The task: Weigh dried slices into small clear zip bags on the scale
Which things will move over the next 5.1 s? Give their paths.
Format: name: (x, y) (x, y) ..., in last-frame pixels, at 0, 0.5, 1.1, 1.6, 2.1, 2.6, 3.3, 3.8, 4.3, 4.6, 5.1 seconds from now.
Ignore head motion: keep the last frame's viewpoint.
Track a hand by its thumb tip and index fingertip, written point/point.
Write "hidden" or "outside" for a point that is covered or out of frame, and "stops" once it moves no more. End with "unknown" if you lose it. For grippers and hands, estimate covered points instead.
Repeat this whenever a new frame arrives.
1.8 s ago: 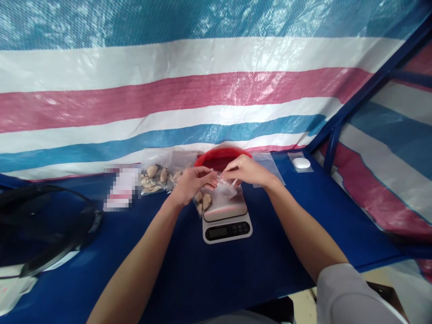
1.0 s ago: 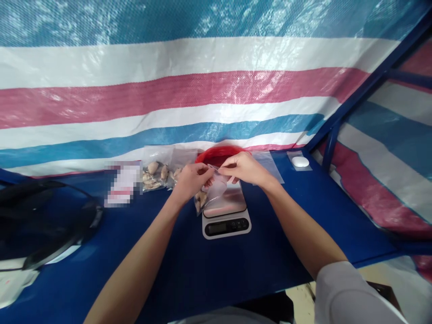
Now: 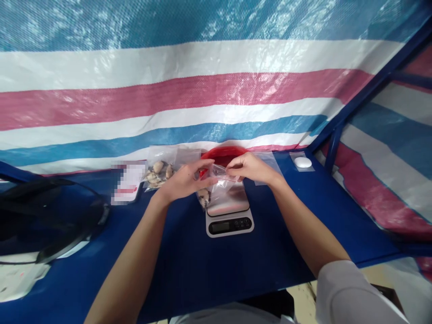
clear zip bag: (215, 187) (215, 187) (213, 191) (213, 168) (211, 155) (214, 152) stops
left hand: (217, 180)/(216, 163) (222, 186)/(223, 165) (220, 188)/(220, 167) (210, 179)/(205, 172) (203, 159)/(199, 155) (204, 152)/(201, 145) (210, 138)/(206, 142) (206, 146)/(203, 148) (204, 137)/(203, 142) stops
right hand: (227, 173)/(226, 177) (223, 169)/(219, 170) (220, 176)/(222, 182) (229, 157)/(226, 159) (232, 140)/(227, 137) (230, 146)/(227, 150) (230, 152)/(229, 155) (231, 153)/(231, 158) (230, 153)/(228, 157) stops

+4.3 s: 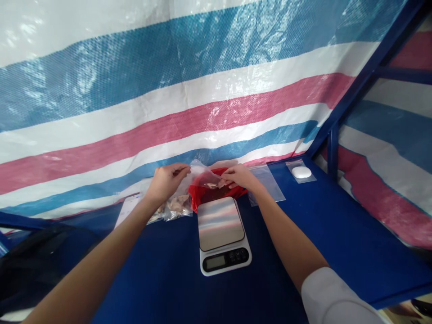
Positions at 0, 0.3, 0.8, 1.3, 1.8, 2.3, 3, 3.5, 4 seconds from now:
clear zip bag: (205, 176) (205, 177) (205, 178) (203, 178) (201, 180) (201, 182) (207, 195) (214, 209) (220, 212)
left hand: (189, 169)/(191, 171) (190, 171)/(192, 173) (190, 169)/(191, 173) (187, 168)/(189, 173) (187, 168)/(188, 173) (187, 171)/(188, 176) (185, 191)/(191, 194) (193, 208)/(197, 203) (222, 207)/(223, 210)
right hand: (221, 176)/(220, 181) (218, 178)/(220, 183) (218, 178)/(219, 181) (217, 179)/(218, 183) (214, 180)/(218, 185) (216, 180)/(218, 182) (230, 190)/(229, 185) (234, 196)/(234, 192) (240, 202)/(238, 194)

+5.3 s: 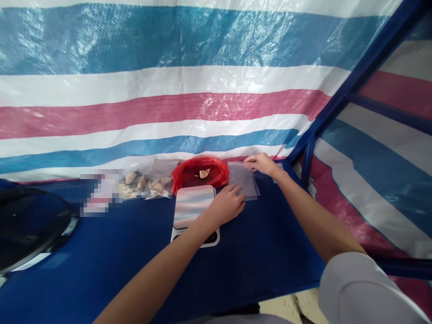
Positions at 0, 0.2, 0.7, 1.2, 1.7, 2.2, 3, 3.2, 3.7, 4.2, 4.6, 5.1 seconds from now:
left hand: (245, 203)/(244, 198) (243, 203)/(243, 198) (244, 201)/(243, 196) (242, 201)/(240, 193) (243, 198)/(241, 191) (197, 203)/(200, 195) (172, 217)/(173, 202) (172, 216)/(173, 202) (172, 216)/(173, 203) (151, 199)/(155, 189) (146, 192)/(151, 177) (139, 186)/(149, 178)
right hand: (244, 165)/(243, 166) (243, 164)/(241, 165) (242, 175)/(237, 172) (237, 179)/(231, 173) (240, 176)/(235, 172) (236, 201)/(231, 195) (228, 209)/(225, 197) (228, 209)/(225, 197) (228, 209)/(225, 197) (230, 198)/(227, 189) stops

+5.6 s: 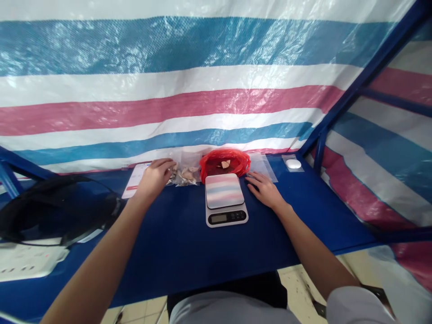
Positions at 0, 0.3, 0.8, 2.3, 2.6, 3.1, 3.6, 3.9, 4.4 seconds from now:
clear zip bag: (166, 167) (177, 165) (216, 189) (211, 185) stops
left hand: (173, 168)/(178, 165) (180, 168)/(181, 162) (207, 189)/(203, 180) (218, 166)/(217, 174) (217, 165)/(215, 171) (217, 168)/(216, 173) (216, 169)/(214, 174) (213, 170)/(211, 174) (215, 167)/(212, 176)
right hand: (250, 185)/(245, 179) (252, 182)/(244, 176) (232, 174)/(228, 163) (216, 164)/(213, 165) (216, 166)/(213, 167) (217, 171)/(216, 174) (218, 171)/(217, 174) (222, 169)/(222, 170) (220, 171)/(219, 174)

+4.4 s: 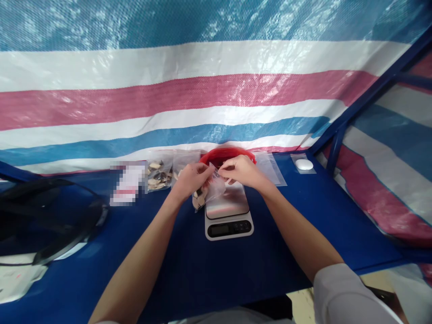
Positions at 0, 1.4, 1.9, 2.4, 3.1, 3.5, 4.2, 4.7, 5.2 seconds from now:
clear zip bag: (209, 188) (211, 184) (211, 177) (209, 177) (208, 157) stops
left hand: (215, 170)/(211, 180) (213, 185)/(214, 168) (211, 175)/(208, 177) (211, 169)/(208, 173) (205, 163)/(201, 160) (205, 160)/(202, 155) (202, 150)/(196, 145) (204, 139)/(203, 142) (201, 145)/(199, 149)
right hand: (221, 175)/(220, 179) (222, 173)/(220, 174) (228, 160)/(225, 155) (215, 164)/(218, 167) (229, 143)/(226, 141) (226, 146)/(223, 152) (222, 153)/(223, 159) (223, 155)/(225, 161) (226, 160)/(228, 165)

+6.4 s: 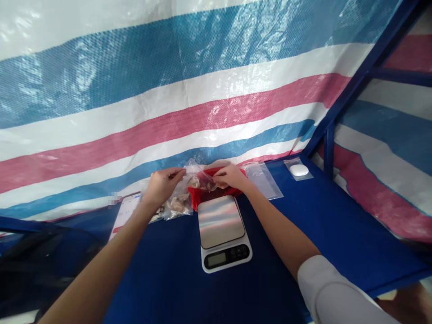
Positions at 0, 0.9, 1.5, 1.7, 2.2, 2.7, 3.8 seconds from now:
right hand: (213, 179)/(214, 184) (219, 179)/(218, 184) (215, 180)/(219, 188) (213, 181)/(216, 186) (217, 175)/(216, 178) (215, 178)/(216, 182) (220, 173)/(218, 176)

